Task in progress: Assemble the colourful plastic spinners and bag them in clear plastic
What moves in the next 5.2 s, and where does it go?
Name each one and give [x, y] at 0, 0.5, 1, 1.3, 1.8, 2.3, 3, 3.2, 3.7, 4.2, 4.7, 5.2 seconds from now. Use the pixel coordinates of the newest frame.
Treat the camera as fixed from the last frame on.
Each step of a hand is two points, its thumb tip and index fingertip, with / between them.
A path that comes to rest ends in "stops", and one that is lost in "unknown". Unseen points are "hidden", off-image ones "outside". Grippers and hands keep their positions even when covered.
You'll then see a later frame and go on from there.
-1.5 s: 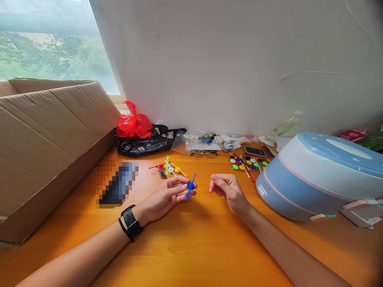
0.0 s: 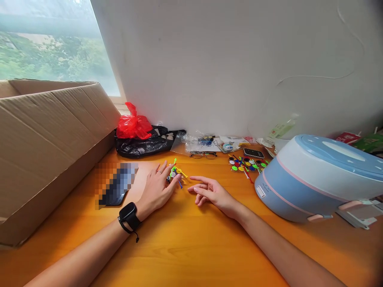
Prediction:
clear plastic bag: [199, 141] [199, 141] [199, 141] [199, 141] [202, 141] [199, 175] [203, 200] [207, 226] [206, 232] [196, 228] [199, 226] [208, 214]
left hand: [178, 177]/[178, 166] [197, 221]/[194, 226] [197, 221]/[192, 224] [191, 205]/[187, 207] [191, 194]/[191, 188] [190, 182]/[183, 180] [176, 180]/[176, 188] [198, 209]/[204, 205] [205, 230]/[210, 203] [222, 279]/[230, 225] outside/[236, 245] [216, 258]/[217, 257]
right hand: [193, 189]/[189, 179] [198, 184]/[198, 186] [202, 169]/[203, 167] [204, 146]/[204, 144] [216, 144]/[218, 145] [217, 190]/[217, 178] [218, 202]/[209, 201] [220, 246]/[202, 220] [211, 246]/[200, 210] [234, 241]/[221, 216] [237, 238]/[223, 216] [225, 241]/[210, 230]

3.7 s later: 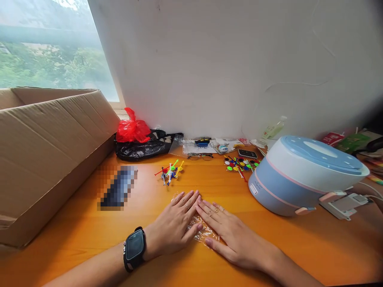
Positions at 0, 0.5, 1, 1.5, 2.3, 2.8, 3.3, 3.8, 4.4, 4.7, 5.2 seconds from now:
clear plastic bag: [202, 227] [193, 223] [196, 222] [204, 210] [197, 212] [187, 218] [172, 166] [171, 165] [183, 168] [177, 169] [169, 162]
left hand: [201, 226]/[206, 201] [217, 268]/[224, 219] outside/[229, 236] [211, 249]/[213, 249] [203, 218]/[199, 182] [183, 184]/[209, 190] [172, 165]/[194, 157] [173, 168]/[191, 159] [186, 183]/[203, 166] [179, 187]/[195, 174] [175, 172]/[188, 158]
right hand: [207, 240]/[197, 207] [229, 235]/[217, 213] [231, 231]/[218, 213] [220, 235]/[207, 225] [202, 187]/[205, 186] [201, 180]/[201, 178] [186, 153]/[182, 156] [188, 162]/[182, 165] [182, 204]/[169, 192] [187, 195]/[170, 186] [208, 142]/[201, 147]

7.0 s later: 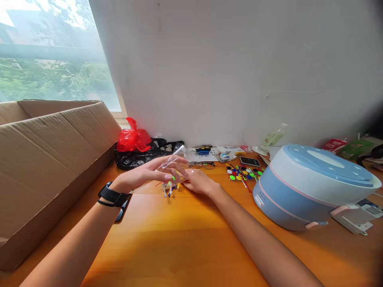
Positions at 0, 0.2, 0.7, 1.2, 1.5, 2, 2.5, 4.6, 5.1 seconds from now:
clear plastic bag: [169, 168] [171, 168] [171, 166] [174, 176] [174, 176] [171, 178] [159, 167] [161, 176] [157, 182]
yellow plastic spinner: hidden hidden [209, 140] [197, 163] [191, 175] [173, 196] [158, 184] [154, 181] [143, 180]
left hand: [176, 178]/[189, 162] [176, 175]/[190, 162] [173, 150]/[192, 155] [182, 165]/[201, 170] [182, 167]/[203, 170] [181, 169]/[201, 168] [170, 154]/[183, 157] [168, 156]/[189, 167] [160, 160]/[188, 174]
right hand: [183, 183]/[177, 182] [182, 182]/[177, 183] [211, 140]/[211, 139] [203, 157]/[195, 160] [199, 166]/[194, 170] [209, 143]/[204, 156] [189, 175]/[187, 176] unknown

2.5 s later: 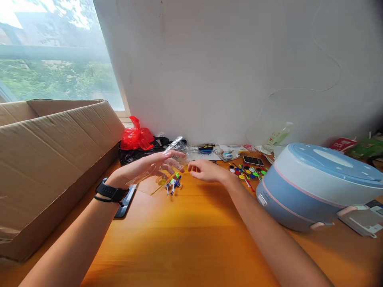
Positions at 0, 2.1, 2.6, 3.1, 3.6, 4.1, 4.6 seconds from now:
clear plastic bag: [162, 165] [164, 174] [160, 180] [162, 193] [162, 194] [160, 190] [153, 178]
yellow plastic spinner: [162, 181] [157, 178] [147, 177] [151, 194] [152, 196] [149, 189] [141, 176]
white plastic spinner: hidden hidden hidden hidden [181, 192] [163, 195] [155, 182]
left hand: [173, 152]/[186, 156] [171, 154]/[191, 165] [164, 159]/[190, 173] [176, 174]/[203, 198] [176, 176]/[205, 199] [166, 181]/[201, 187] [151, 170]/[187, 168]

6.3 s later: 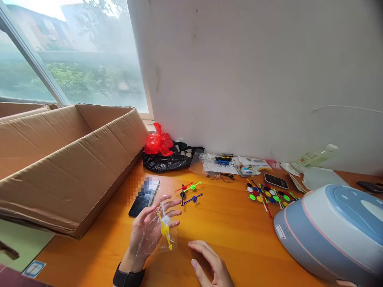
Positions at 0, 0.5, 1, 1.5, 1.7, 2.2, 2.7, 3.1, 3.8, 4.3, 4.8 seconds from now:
clear plastic bag: [159, 231] [163, 233] [160, 238] [160, 233] [165, 233] [196, 240] [199, 241] [202, 252] [210, 270] [214, 254] [202, 228]
yellow plastic spinner: [165, 230] [169, 236] [163, 238] [167, 233] [172, 235] [198, 249] [199, 255] [203, 263] [211, 284] [217, 271] hidden
white plastic spinner: [166, 220] [169, 225] [161, 229] [165, 224] [170, 225] [199, 238] [201, 244] [205, 252] [212, 272] [209, 250] [206, 230]
black plastic spinner: [183, 195] [183, 195] [183, 195] [177, 199] [185, 201] [230, 215] [212, 215] [223, 225] [226, 244] [221, 239] [201, 224]
left hand: [159, 204]/[169, 191] [159, 212]/[169, 201] [152, 219]/[157, 204] [154, 219]/[155, 205] [160, 217]/[164, 206] [190, 219]/[204, 213] [196, 225]/[212, 216] [195, 230]/[213, 219] [208, 254]/[221, 232] [208, 232]/[216, 219] [204, 231]/[197, 208]
right hand: [193, 261]/[189, 248] [198, 250]/[194, 241] [187, 232]/[186, 211] [186, 219]/[180, 207] [194, 214]/[190, 205] [243, 214]/[250, 210] [225, 217]/[224, 212] [238, 233]/[239, 226] [241, 250]/[239, 247] [230, 232]/[227, 227] [218, 232]/[213, 219]

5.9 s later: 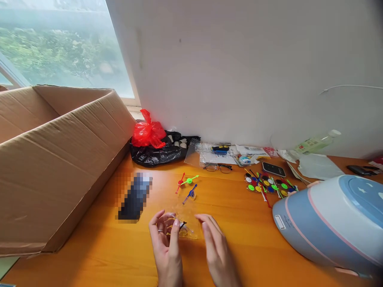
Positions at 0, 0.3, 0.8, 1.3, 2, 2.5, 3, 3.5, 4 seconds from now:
blue plastic spinner: [191, 194] [191, 194] [190, 194] [194, 209] [197, 216] [200, 219] [203, 226] [211, 233] [228, 243]
clear plastic bag: [181, 223] [173, 222] [171, 220] [176, 220] [177, 225] [178, 228] [182, 233] [191, 226] [190, 234]
white plastic spinner: [183, 230] [174, 228] [172, 223] [175, 222] [177, 228] [178, 229] [184, 238] hidden hidden
black plastic spinner: [179, 228] [169, 227] [169, 228] [171, 226] [172, 231] [173, 233] [178, 235] [187, 234] [180, 242]
left hand: [179, 218]/[166, 212] [162, 218]/[154, 211] [161, 217]/[158, 211] [165, 218]/[164, 210] [164, 218]/[166, 210] [165, 221]/[168, 213] [176, 232]/[168, 215] [195, 250]/[191, 235] [187, 248]/[186, 222]
right hand: [208, 230]/[199, 218] [198, 232]/[189, 212] [191, 229]/[181, 209] [199, 224]/[192, 222] [205, 224]/[203, 225] [208, 229]/[205, 225] [214, 255]/[204, 238] [216, 251]/[214, 239] [238, 250]/[236, 255]

